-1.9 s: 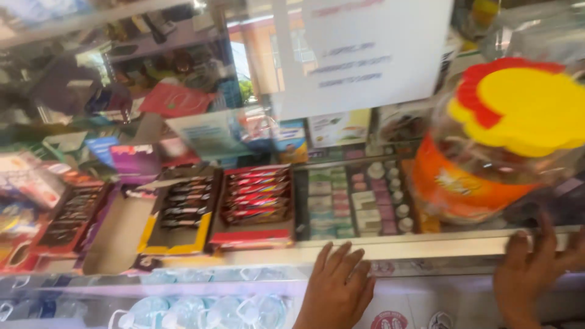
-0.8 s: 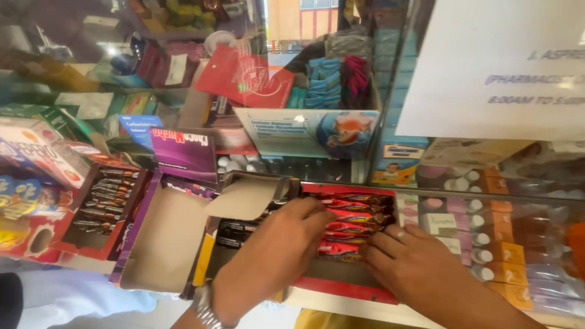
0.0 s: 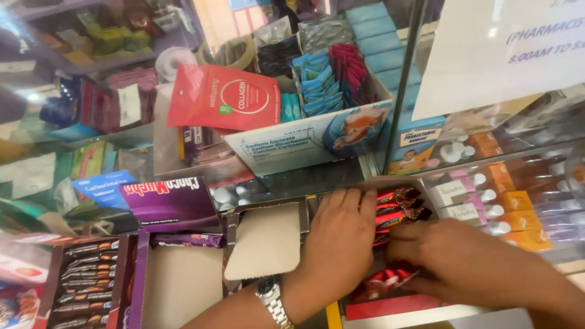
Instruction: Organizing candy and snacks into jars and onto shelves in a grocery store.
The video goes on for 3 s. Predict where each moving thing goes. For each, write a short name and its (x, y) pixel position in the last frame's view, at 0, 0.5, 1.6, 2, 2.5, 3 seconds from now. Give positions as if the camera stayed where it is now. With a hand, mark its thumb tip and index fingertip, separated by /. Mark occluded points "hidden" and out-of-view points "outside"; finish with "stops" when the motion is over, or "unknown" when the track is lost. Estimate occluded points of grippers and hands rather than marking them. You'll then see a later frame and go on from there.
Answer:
red cardboard display box: (388, 251) (412, 252) (409, 262) (414, 261) (401, 249) (394, 253)
bunch of red Beng-Beng bars: (388, 233) (404, 245) (408, 258) (409, 256) (392, 257) (382, 263)
left hand: (361, 232)/(369, 190) (395, 282)/(399, 235) (407, 285)/(377, 228) (415, 292)/(378, 225) (396, 282)/(377, 246) (374, 272)/(366, 263)
right hand: (412, 282)/(394, 260) (409, 214)/(390, 191) (421, 235)/(400, 205) (433, 232)/(413, 202) (392, 264)/(369, 224) (397, 268)/(356, 228)

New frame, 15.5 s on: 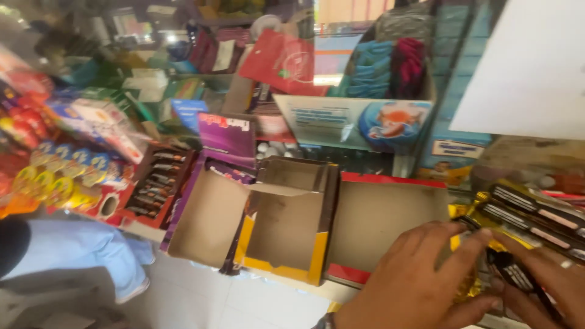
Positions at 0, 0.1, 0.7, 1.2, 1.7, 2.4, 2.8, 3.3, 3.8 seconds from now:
yellow and brown Cloud 9 display box: (286, 222) (286, 222) (274, 189) (267, 183) (273, 193) (273, 201) stops
Cloud 9 Overload chocolate bar: (512, 270) (506, 264) (283, 193) (282, 143) (286, 158) stops
Cloud 9 Overload chocolate bar: (530, 228) (530, 228) (530, 228) (530, 228) (530, 228) (530, 228) (477, 228) (475, 234) (397, 206)
left hand: (490, 305)/(484, 243) (490, 307)/(474, 230) (249, 160)/(256, 140) (251, 147)/(257, 119) (241, 170)/(258, 148) (267, 165)/(282, 157) (266, 170)/(289, 156) (265, 169)/(284, 160) (271, 163)/(283, 155)
right hand: (522, 272)/(522, 238) (494, 279)/(499, 247) (288, 217)/(294, 192) (305, 167)/(302, 148) (305, 182)/(312, 172) (459, 248)/(476, 215) (461, 255)/(487, 229) (471, 247)/(479, 231) (390, 235)/(389, 193)

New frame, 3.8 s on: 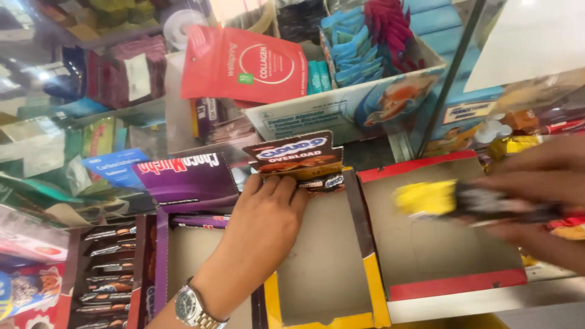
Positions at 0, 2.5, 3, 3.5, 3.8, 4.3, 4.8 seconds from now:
Cloud 9 Overload chocolate bar: (475, 201) (321, 218) stops
Cloud 9 Overload chocolate bar: hidden (541, 180) (452, 240) (309, 266) (309, 241) (331, 238) (331, 238)
left hand: (291, 210)/(299, 193) (306, 220)/(325, 183) (302, 220)/(297, 210) (303, 222)/(294, 210) (303, 224)/(292, 214) (308, 239)/(300, 219) (314, 235)/(305, 227)
right hand: (479, 236)/(452, 188) (547, 193)/(550, 169) (450, 254)/(428, 209) (314, 275)/(293, 253) (334, 247)/(316, 229) (409, 262)/(389, 228) unknown

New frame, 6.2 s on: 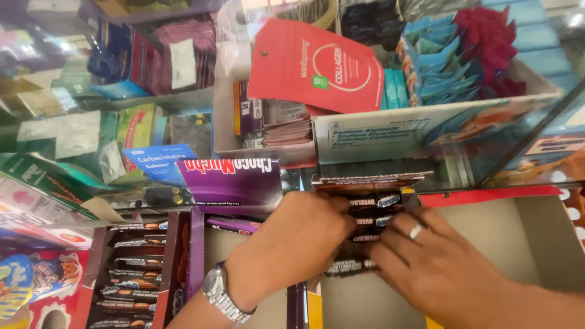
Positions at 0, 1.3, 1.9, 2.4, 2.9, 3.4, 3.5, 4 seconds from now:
Cloud 9 Overload chocolate bar: (361, 265) (376, 246) stops
Cloud 9 Overload chocolate bar: (565, 241) (565, 241) (580, 217) (529, 249) (404, 276) (411, 295) (414, 298) (371, 288)
left hand: (333, 243)/(336, 238) (320, 239)/(327, 234) (355, 260)/(350, 226) (367, 257)/(367, 218) (369, 251)/(364, 219) (368, 255)/(364, 222) (367, 254)/(363, 221) (355, 239)/(362, 216)
right hand: (389, 273)/(374, 248) outside (560, 220)/(570, 205) (529, 249)/(490, 223) (437, 295)/(417, 279) (436, 312)/(427, 284) (424, 327)/(401, 268) (396, 296)/(374, 275)

